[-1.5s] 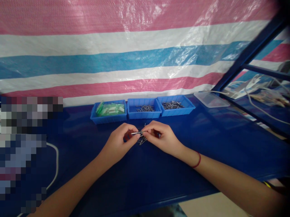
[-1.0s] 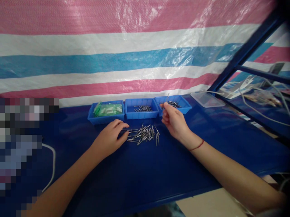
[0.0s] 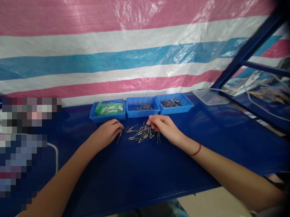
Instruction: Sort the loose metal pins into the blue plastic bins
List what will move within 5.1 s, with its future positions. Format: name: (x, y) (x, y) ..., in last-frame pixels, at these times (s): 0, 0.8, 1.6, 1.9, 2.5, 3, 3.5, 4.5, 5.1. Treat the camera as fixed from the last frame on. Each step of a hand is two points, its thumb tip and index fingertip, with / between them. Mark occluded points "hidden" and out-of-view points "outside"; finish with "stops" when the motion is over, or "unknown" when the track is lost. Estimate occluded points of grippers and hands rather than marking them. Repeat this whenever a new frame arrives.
silver metal pin: (123, 130) (139, 130) (144, 115) hidden hidden hidden hidden hidden hidden
silver metal pin: (119, 137) (119, 137) (119, 137) (119, 137) (133, 128) (139, 132) (136, 131) hidden hidden
silver metal pin: hidden (135, 120) (135, 120) (135, 120) (135, 120) (135, 120) (135, 120) hidden (134, 129)
left hand: (121, 129)/(124, 129) (140, 134)/(141, 135) (136, 133)/(137, 127) (121, 131)/(126, 130) (131, 131)/(131, 132) (138, 135)/(138, 135) (137, 134)/(136, 133) (134, 130)/(139, 123) (133, 129)/(135, 130)
right hand: (150, 116)/(148, 126) (143, 132)/(141, 132) (147, 121)/(144, 123) (166, 102)/(160, 108) (142, 130)/(141, 129) (142, 132)/(140, 132) (143, 133)/(139, 131) (161, 106)/(157, 112) (145, 126)/(143, 129)

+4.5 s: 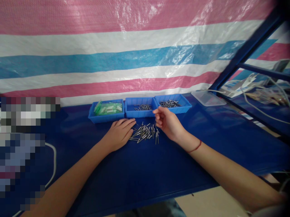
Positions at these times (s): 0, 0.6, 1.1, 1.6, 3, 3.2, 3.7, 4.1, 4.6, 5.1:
silver metal pin: hidden hidden hidden hidden (135, 130) (137, 132) (137, 132) (136, 131) (162, 100) hidden
left hand: (133, 131)/(138, 123) (132, 130)/(133, 131) (137, 133)/(140, 134) (136, 133)/(136, 134) (133, 133)/(133, 133) (136, 135)/(136, 136) (137, 135)/(137, 135) (136, 133)/(135, 134) (129, 129)/(132, 129) (129, 135)/(130, 136)
right hand: (159, 107)/(155, 112) (143, 127)/(142, 129) (141, 132)/(138, 132) (143, 132)/(140, 131) (140, 131)/(138, 128) (140, 133)/(138, 132) (142, 133)/(139, 133) (141, 133)/(138, 133) (159, 106)/(155, 110) (151, 114)/(149, 122)

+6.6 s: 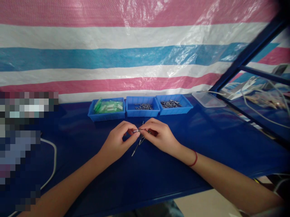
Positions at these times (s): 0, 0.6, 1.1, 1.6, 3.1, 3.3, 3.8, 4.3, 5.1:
silver metal pin: (135, 151) (136, 140) (138, 132) (139, 132) hidden hidden hidden hidden hidden
silver metal pin: hidden hidden hidden hidden (132, 137) (138, 132) (139, 131) (137, 131) hidden
left hand: (137, 134)/(136, 132) (138, 148)/(134, 141) (134, 134)/(135, 136) (139, 136)/(138, 135) (130, 137)/(130, 139) (136, 134)/(136, 135) (138, 135)/(139, 136) (137, 134)/(137, 133) (144, 146)/(141, 142)
right hand: (142, 132)/(139, 131) (166, 104)/(161, 111) (143, 130)/(142, 132) (142, 133)/(140, 133) (154, 114)/(151, 121) (142, 133)/(140, 131) (142, 132)/(141, 133) (143, 132)/(140, 131) (172, 98)/(169, 106)

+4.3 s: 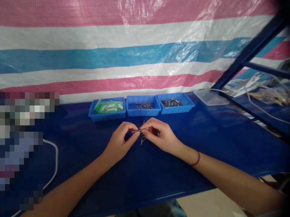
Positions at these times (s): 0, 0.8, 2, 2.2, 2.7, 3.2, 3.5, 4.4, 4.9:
silver metal pin: hidden hidden (140, 131) (140, 132) (137, 132) (142, 117) hidden hidden hidden
left hand: (138, 133)/(138, 132) (145, 146)/(142, 142) (140, 136)/(141, 138) (141, 137)/(141, 138) (138, 134)/(138, 134) (139, 135)/(139, 129) (140, 140)/(138, 130) (138, 134)/(139, 133) (137, 132)/(136, 132)
right hand: (144, 131)/(141, 131) (173, 97)/(170, 104) (143, 133)/(141, 132) (142, 134)/(141, 133) (144, 132)/(140, 132) (147, 122)/(143, 122) (170, 100)/(164, 104) (142, 135)/(139, 136) (142, 134)/(138, 134)

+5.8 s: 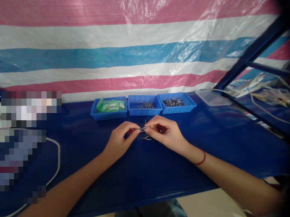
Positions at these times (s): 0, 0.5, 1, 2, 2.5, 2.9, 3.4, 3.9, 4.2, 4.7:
silver metal pin: (143, 128) (155, 107) hidden hidden hidden hidden hidden hidden hidden hidden
silver metal pin: hidden hidden (142, 133) (141, 130) (141, 129) (144, 127) (146, 122) hidden hidden hidden
right hand: (146, 131)/(146, 129) (162, 107)/(160, 111) (164, 106)/(161, 110) (144, 136)/(143, 138) (145, 133)/(144, 135) (146, 130)/(145, 130) (153, 119)/(154, 126) (166, 106)/(162, 108) (149, 123)/(148, 121) (145, 133)/(144, 135)

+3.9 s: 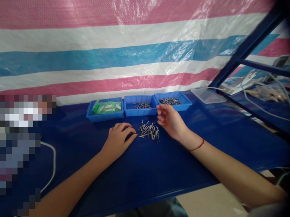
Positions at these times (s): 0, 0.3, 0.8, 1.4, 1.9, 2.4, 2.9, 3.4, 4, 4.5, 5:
silver metal pin: hidden (139, 136) (139, 136) (139, 136) (139, 136) (139, 136) (138, 136) (138, 130) (137, 129) (141, 128) (141, 123)
left hand: (136, 136)/(136, 134) (134, 131)/(134, 132) (136, 133)/(133, 129) (136, 131)/(135, 131) (135, 131)/(136, 131) (136, 135)/(138, 127) (134, 134)/(134, 137) (136, 134)/(136, 130) (133, 131)/(134, 130) (136, 133)/(137, 134) (132, 128)/(136, 130)
right hand: (161, 106)/(158, 108) (145, 123)/(144, 122) (141, 133)/(140, 135) (140, 136)/(138, 138) (143, 130)/(141, 129) (159, 109)/(158, 115) (146, 122)/(146, 124) (139, 136)/(136, 138) (140, 133)/(139, 132) (142, 132)/(141, 130) (146, 119)/(149, 127)

